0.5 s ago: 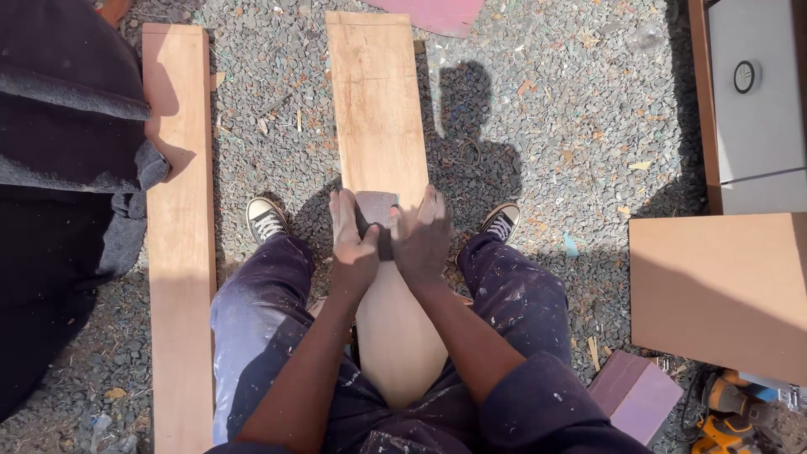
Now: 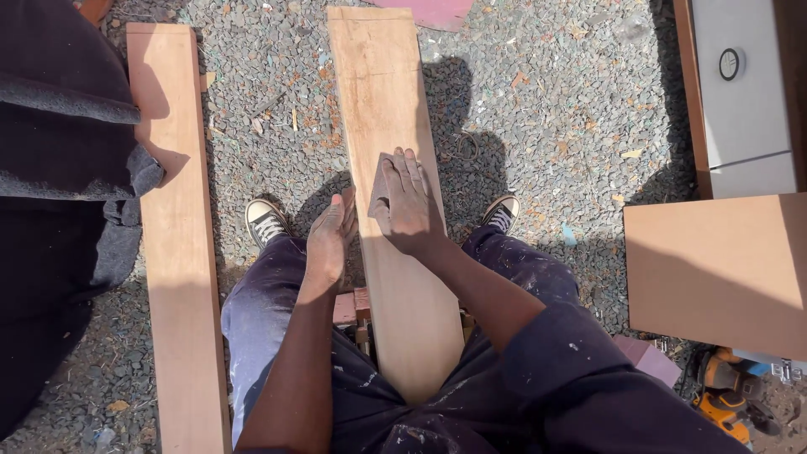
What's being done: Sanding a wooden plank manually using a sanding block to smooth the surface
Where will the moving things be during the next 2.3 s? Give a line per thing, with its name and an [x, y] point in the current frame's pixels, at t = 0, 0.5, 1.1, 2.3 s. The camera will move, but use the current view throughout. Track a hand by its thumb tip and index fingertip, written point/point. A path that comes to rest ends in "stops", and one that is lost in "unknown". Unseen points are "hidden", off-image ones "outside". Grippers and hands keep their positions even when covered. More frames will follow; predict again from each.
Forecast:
dark sandpaper pad: [396, 193] [400, 225] [404, 199] [407, 193]
left hand: [332, 197]/[349, 184] [348, 193]/[355, 194] [330, 190]/[341, 197] [346, 192]/[337, 172]
right hand: [381, 204]/[387, 162] [369, 241]/[388, 200] [379, 213]/[399, 172] [365, 209]/[389, 165]

